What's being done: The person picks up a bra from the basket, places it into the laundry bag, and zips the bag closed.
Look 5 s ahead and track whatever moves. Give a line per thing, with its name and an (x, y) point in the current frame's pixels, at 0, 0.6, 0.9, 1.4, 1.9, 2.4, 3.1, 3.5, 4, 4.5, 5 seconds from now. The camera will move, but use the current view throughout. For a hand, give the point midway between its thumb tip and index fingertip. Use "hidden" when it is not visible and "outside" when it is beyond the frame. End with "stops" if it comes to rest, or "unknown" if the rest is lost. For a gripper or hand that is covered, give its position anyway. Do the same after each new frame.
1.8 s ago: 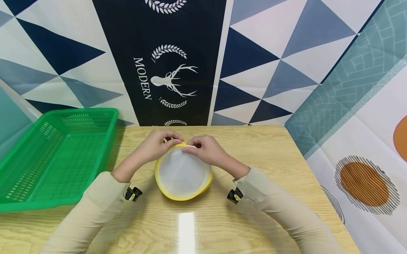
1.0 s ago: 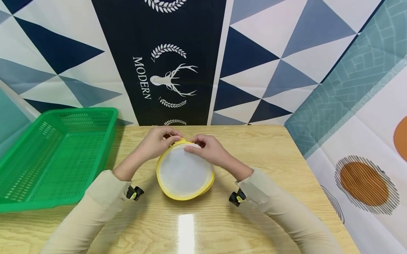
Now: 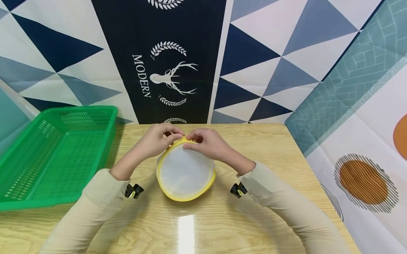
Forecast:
white mesh laundry bag with yellow trim: (186, 171) (186, 170) (186, 169) (183, 166) (183, 168) (185, 168) (184, 166) (186, 166) (190, 168) (191, 169) (194, 168)
left hand: (189, 138) (188, 136) (187, 136) (186, 133) (187, 135) (184, 135) (180, 133) (183, 134) (187, 136) (188, 136) (185, 138)

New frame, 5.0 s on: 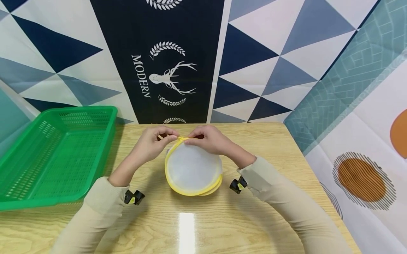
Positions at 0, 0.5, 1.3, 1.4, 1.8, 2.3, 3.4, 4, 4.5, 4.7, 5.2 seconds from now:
right hand: (192, 143) (192, 144) (196, 144) (196, 142) (194, 140) (196, 139) (200, 140) (193, 143) (195, 143) (196, 142) (199, 140)

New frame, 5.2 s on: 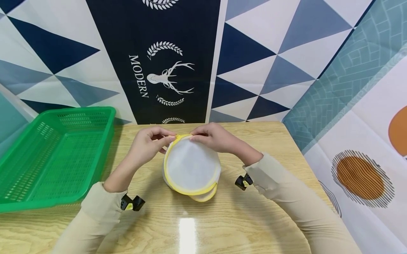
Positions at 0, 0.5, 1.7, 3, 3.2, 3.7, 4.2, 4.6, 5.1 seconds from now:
white mesh laundry bag with yellow trim: (191, 167) (190, 167) (189, 172) (193, 172) (193, 172) (192, 172) (190, 178) (191, 180) (194, 179)
left hand: (182, 138) (182, 138) (183, 140) (179, 144) (180, 144) (185, 139) (185, 147) stops
right hand: (197, 139) (192, 137) (192, 141) (194, 140) (195, 139) (189, 142) (192, 148) stops

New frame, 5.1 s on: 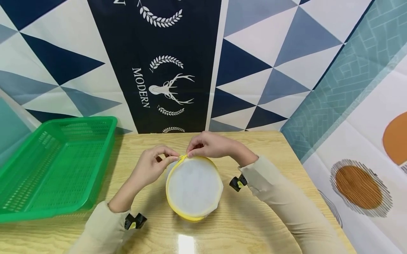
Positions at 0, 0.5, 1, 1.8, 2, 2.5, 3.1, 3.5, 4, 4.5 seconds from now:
white mesh laundry bag with yellow trim: (194, 187) (188, 185) (184, 188) (183, 191) (188, 185) (188, 181) (187, 178) (184, 176) (187, 175) (189, 176)
left hand: (185, 158) (187, 151) (188, 152) (186, 156) (180, 154) (183, 150) (183, 144) (182, 143) (182, 142) (186, 143)
right hand: (194, 157) (193, 154) (194, 158) (195, 160) (203, 157) (200, 153) (198, 151) (196, 148) (201, 149) (197, 144)

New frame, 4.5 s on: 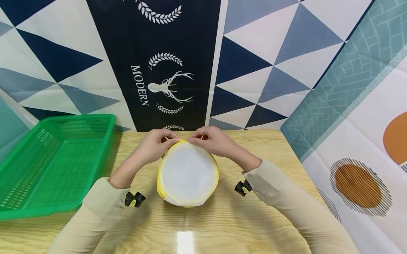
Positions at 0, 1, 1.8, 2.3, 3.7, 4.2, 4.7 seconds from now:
right hand: (196, 143) (198, 149) (195, 151) (198, 156) (203, 153) (199, 150) (200, 150)

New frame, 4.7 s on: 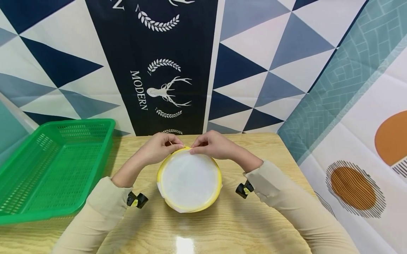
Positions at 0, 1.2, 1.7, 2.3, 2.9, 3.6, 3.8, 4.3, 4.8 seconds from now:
white mesh laundry bag with yellow trim: (189, 181) (191, 182) (190, 178) (191, 180) (196, 177) (199, 178) stops
right hand: (198, 153) (201, 154) (198, 148) (199, 151) (205, 149) (199, 147) (197, 150) stops

